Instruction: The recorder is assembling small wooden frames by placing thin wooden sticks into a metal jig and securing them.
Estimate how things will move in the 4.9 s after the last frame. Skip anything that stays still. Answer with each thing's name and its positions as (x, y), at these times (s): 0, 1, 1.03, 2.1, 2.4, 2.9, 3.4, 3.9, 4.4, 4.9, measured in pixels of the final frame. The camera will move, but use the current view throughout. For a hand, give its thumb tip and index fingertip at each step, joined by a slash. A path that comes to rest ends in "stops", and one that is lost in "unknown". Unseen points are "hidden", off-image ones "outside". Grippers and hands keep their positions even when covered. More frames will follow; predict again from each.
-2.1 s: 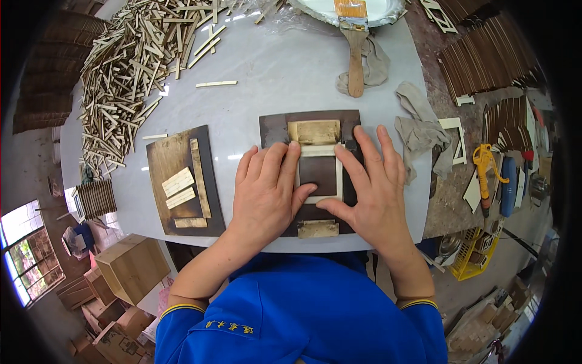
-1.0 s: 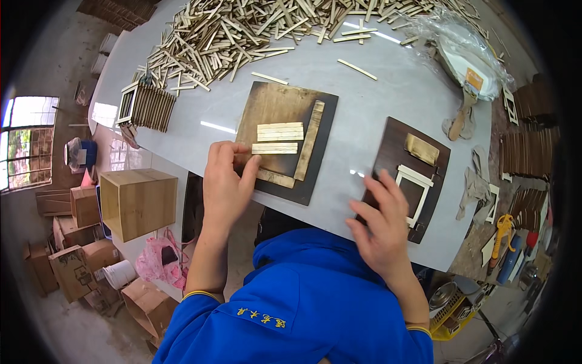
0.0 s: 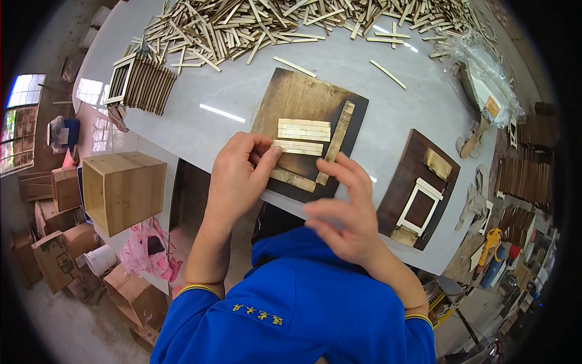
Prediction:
thin wooden stick: (298, 152) (302, 156) (303, 157) (403, 227) (405, 224) (407, 224) (409, 225) (406, 224) stops
left hand: (273, 153)/(267, 150) (274, 153)/(280, 146) (272, 154)/(280, 146) (377, 231)/(384, 225) (379, 218)/(389, 214) (381, 218)/(391, 213) (385, 217)/(392, 215) (384, 219)/(392, 215) (382, 236)/(396, 216) (382, 233)/(396, 214)
right hand: (305, 223)/(308, 198) (315, 210)/(315, 184) (316, 211)/(316, 185) (411, 226)/(443, 202) (427, 235)/(442, 219) (425, 235)/(438, 221) (423, 234)/(437, 221) (411, 236)/(417, 224) (400, 237)/(408, 224) (401, 235)/(407, 221)

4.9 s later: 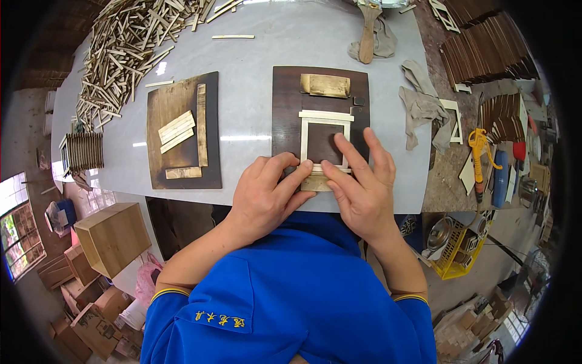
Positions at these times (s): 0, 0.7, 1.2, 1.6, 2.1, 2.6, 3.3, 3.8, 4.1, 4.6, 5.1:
square wooden frame: (326, 142) (325, 141) (321, 117) (289, 122) (217, 115) (100, 139) (138, 147) (199, 163) (222, 156) (222, 141) (224, 139)
square wooden frame: hidden hidden hidden hidden hidden hidden (322, 123) (288, 135) stops
thin wooden stick: (321, 169) (323, 167) (322, 145) (287, 135) (187, 140) (120, 150) (146, 150) (207, 174) (228, 167) (227, 153) (227, 156)
left hand: (308, 188)/(309, 162) (303, 140)/(286, 138) (295, 115)/(278, 131) (278, 124)/(263, 141) (214, 125)/(206, 143) (98, 142)/(104, 157) (142, 151)/(139, 170) (191, 161)/(182, 178) (201, 159)/(201, 172) (211, 175)/(200, 128) (224, 169)/(204, 120)
right hand: (332, 183)/(328, 164) (344, 183)/(343, 154) (486, 105)/(501, 76) unknown

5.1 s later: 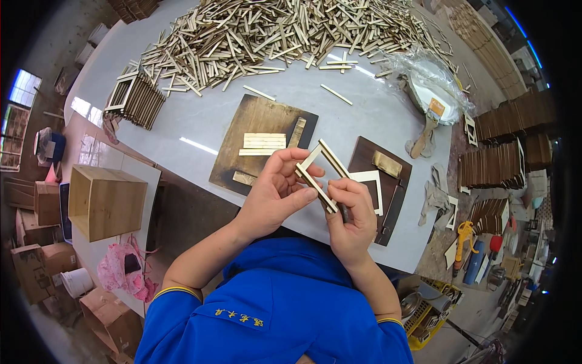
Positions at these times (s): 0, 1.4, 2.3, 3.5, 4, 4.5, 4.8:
square wooden frame: (324, 175) (318, 184) (316, 180) hidden (317, 180) (315, 181) (306, 192)
thin wooden stick: (316, 187) (317, 188) (310, 189) hidden (310, 188) (308, 193) (287, 213)
left hand: (308, 196)/(309, 152) (297, 189)/(298, 168) (291, 189)/(291, 171) unknown

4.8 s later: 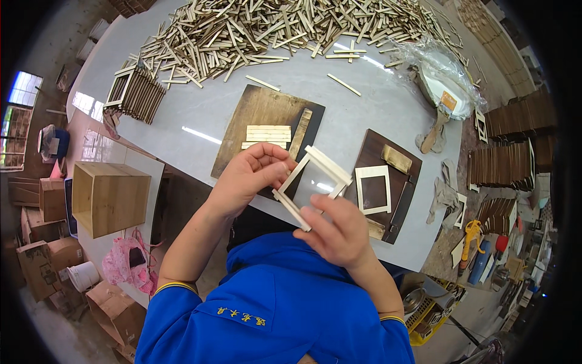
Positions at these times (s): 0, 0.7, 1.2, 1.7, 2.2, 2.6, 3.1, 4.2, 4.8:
square wooden frame: (313, 187) (239, 134) (129, 92) (125, 82) (127, 82) (125, 83) (125, 77) (126, 76) (118, 85)
square wooden frame: (373, 189) (375, 192) (378, 193) (391, 190) (391, 192) (391, 192) (390, 192) hidden (390, 194)
thin wooden stick: (292, 209) (239, 164) (133, 117) hidden hidden hidden hidden hidden hidden
left hand: (285, 167)/(288, 161) (221, 133)/(215, 129) (123, 92)/(120, 93) (116, 85)/(114, 93) (116, 84)/(116, 90) (117, 76)/(116, 81) (129, 91)/(125, 96) (127, 86)/(125, 96) (201, 106)/(203, 94)
right hand: (298, 229)/(305, 208) (382, 197)/(388, 181) (391, 196)/(390, 181) (406, 199)/(406, 182) stops

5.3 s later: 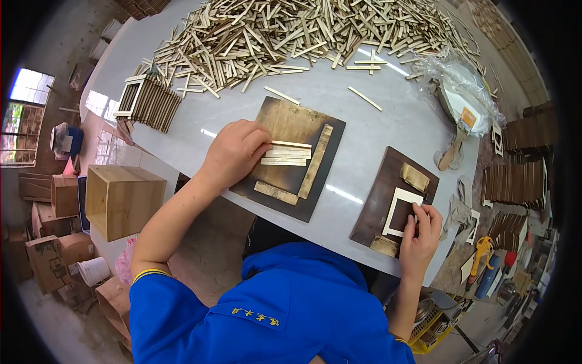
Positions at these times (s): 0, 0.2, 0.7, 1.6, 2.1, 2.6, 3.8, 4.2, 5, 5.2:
thin wooden stick: (290, 144) (291, 142) (330, 154) (398, 200) (405, 192) (404, 189) (406, 188) (406, 189) (410, 187) (406, 194)
left hand: (265, 146)/(269, 137) (262, 146)/(267, 138) (303, 159)/(309, 152) (374, 208)/(381, 200) (380, 194)/(388, 187) (379, 187)/(386, 181) (377, 196)/(387, 177) (384, 214)/(397, 187) (368, 227)/(383, 210) (366, 231)/(380, 219)
right hand: (413, 220)/(416, 206) (405, 227)/(410, 213) (390, 231)/(403, 218) (390, 230)/(402, 216) (391, 228)/(416, 200) (391, 230)/(410, 195) (389, 230)/(412, 196) (387, 230)/(412, 195) (381, 242)/(400, 219) (382, 243)/(396, 227)

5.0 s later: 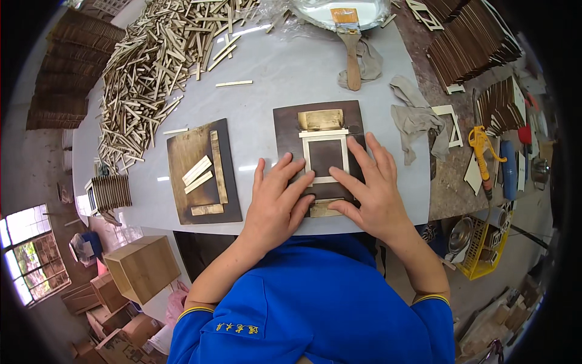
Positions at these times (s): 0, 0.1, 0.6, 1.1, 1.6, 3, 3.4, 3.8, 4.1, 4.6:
square wooden frame: (326, 158) (326, 168) stops
thin wooden stick: (324, 133) (325, 142) (325, 148) stops
thin wooden stick: (198, 182) (198, 182) (198, 182) (203, 180) (199, 188) (318, 194) (325, 195) (322, 196) (318, 197) (325, 197)
left hand: (308, 196)/(310, 172) (307, 201)/(312, 183) (199, 197)/(188, 193) (194, 193)/(195, 193) (188, 194)/(193, 185) (296, 210)/(301, 204) (301, 205)/(304, 197) (301, 203)/(305, 197) (297, 209)/(301, 195) (299, 221)/(304, 200)
right hand: (332, 204)/(337, 170) (335, 204)/(338, 181) (309, 209)/(306, 190) (233, 222)/(219, 197) (235, 227)/(216, 202) (345, 183)/(341, 158) (347, 208)/(342, 190) (332, 211)/(327, 193) (333, 206)/(327, 192) (341, 204)/(336, 191)

